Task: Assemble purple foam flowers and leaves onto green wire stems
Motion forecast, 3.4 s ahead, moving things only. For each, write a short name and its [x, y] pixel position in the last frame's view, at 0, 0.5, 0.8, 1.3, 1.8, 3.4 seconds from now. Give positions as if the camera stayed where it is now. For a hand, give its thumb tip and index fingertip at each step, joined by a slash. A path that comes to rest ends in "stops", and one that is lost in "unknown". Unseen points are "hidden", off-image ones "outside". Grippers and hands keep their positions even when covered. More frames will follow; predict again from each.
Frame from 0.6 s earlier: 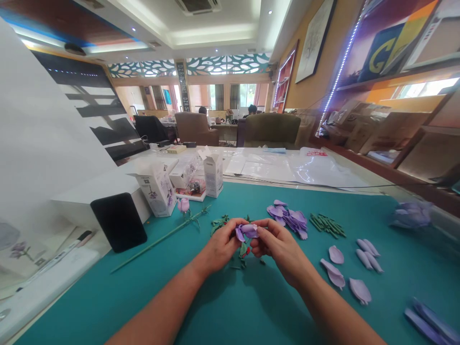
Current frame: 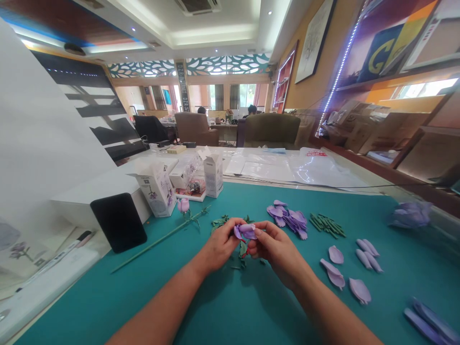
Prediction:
purple petal: [434, 319] [434, 319] [434, 319] [434, 320] [434, 321] [261, 239]
left hand: [242, 232]/[248, 230] [242, 231]/[246, 230] [241, 230]/[244, 228] [244, 234]/[246, 228] [245, 233]/[245, 227] [247, 240]/[250, 237]
right hand: [253, 226]/[250, 230] [253, 227]/[250, 230] [310, 196]/[308, 188] [328, 264]/[309, 253] [430, 307]/[420, 309] [267, 238]/[258, 232]

